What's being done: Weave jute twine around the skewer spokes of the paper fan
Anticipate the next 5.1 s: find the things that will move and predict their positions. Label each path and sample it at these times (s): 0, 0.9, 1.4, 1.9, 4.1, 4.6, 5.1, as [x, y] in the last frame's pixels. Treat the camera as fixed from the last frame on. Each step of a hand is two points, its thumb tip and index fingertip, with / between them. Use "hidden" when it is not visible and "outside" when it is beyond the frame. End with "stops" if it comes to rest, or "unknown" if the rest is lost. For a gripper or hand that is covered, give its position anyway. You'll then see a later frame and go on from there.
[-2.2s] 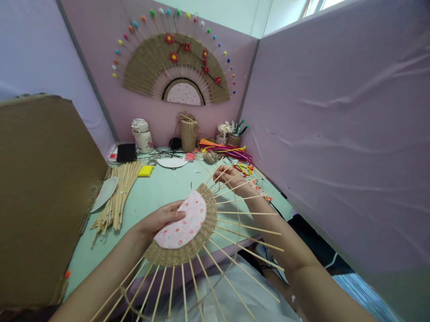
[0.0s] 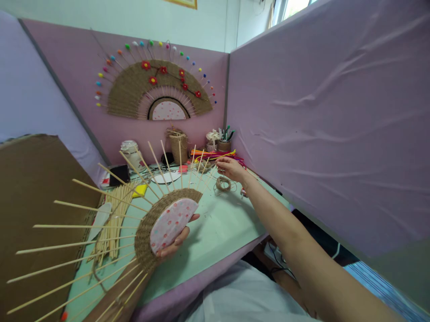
floral patterned glue gun: [244, 192] [244, 192] [244, 192] [244, 192] [259, 177] [234, 183] [230, 185]
strand of jute twine: [215, 166] [211, 185] [211, 185] [209, 184] [213, 206] stops
left hand: [180, 212]/[197, 215] [177, 219]/[195, 208] [176, 220]/[194, 208] [175, 220]/[195, 212] [179, 227]/[178, 227] unknown
right hand: [217, 164]/[218, 162] [218, 177]/[212, 174] [215, 181]/[208, 179] [205, 175]/[202, 171] [256, 182]/[255, 185] [229, 191]/[226, 194] [226, 193]/[222, 196]

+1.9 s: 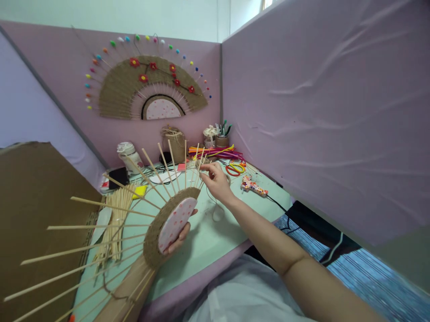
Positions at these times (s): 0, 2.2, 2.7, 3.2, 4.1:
floral patterned glue gun: [253, 186] [258, 172] [231, 180] [225, 183] [224, 185]
strand of jute twine: [206, 182] [212, 203] stops
left hand: [175, 221]/[195, 211] [180, 226]/[178, 227] unknown
right hand: [202, 173]/[198, 169] [255, 177]/[254, 180] [226, 188]/[224, 192] [224, 190]/[220, 194] [222, 189]/[218, 195]

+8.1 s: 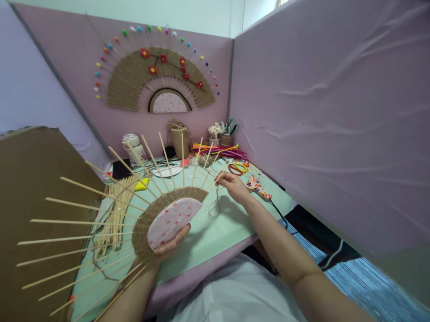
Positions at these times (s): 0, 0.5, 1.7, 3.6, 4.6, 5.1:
paper fan with skewer spokes: hidden [161, 214] [161, 215] [167, 218] [165, 216] [175, 207]
strand of jute twine: [216, 195] [224, 192] [235, 191] [219, 181] [224, 188] [216, 192]
right hand: [216, 179]/[215, 183] [221, 177]/[221, 179] [231, 182]/[231, 182] [217, 177]/[216, 178] [226, 188]/[228, 183] [218, 194]/[219, 189]

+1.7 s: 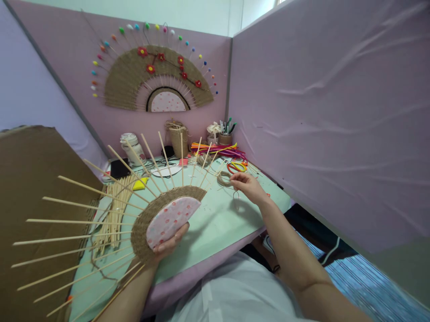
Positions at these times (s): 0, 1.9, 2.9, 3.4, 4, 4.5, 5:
paper fan with skewer spokes: [160, 214] [165, 217] [163, 216] [174, 207] [185, 197] [186, 202] [187, 204]
strand of jute twine: [234, 190] [217, 180] [222, 187] [215, 191] [215, 191] [214, 194] [213, 196]
right hand: [229, 181]/[230, 181] [216, 176]/[215, 177] [225, 187]/[227, 182] [217, 193]/[218, 188] [215, 196]/[215, 191] [215, 197]/[215, 193] [215, 198]/[214, 196]

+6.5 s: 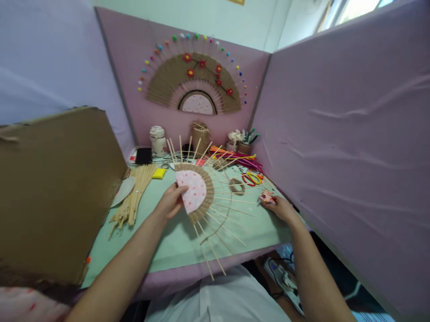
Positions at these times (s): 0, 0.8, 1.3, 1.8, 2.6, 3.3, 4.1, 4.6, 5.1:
paper fan with skewer spokes: [200, 188] [221, 172] [216, 165] stops
floral patterned glue gun: [268, 198] [254, 186] [210, 170] [205, 168] [200, 170] stops
strand of jute twine: [230, 199] [190, 197] [187, 201] stops
left hand: [189, 187]/[189, 180] [222, 181]/[211, 174] [226, 188]/[216, 183] [225, 187]/[214, 185] [225, 191]/[215, 192] stops
right hand: [265, 203]/[267, 201] [240, 197]/[243, 206] [203, 173]/[210, 185] [199, 172]/[208, 181] [199, 174]/[209, 186] [198, 174]/[209, 187] unknown

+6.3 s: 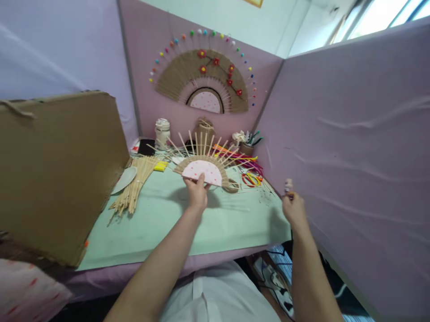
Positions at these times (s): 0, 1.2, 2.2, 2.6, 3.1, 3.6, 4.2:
paper fan with skewer spokes: [203, 165] [222, 164] [223, 169] stops
floral patterned glue gun: [289, 189] [267, 202] stops
left hand: [206, 172]/[194, 172] [216, 185]/[210, 179] [190, 176]/[189, 172] [188, 176]/[186, 173] [182, 173]/[180, 172] stops
right hand: [281, 197]/[280, 196] [228, 177]/[229, 175] [228, 180]/[229, 178] stops

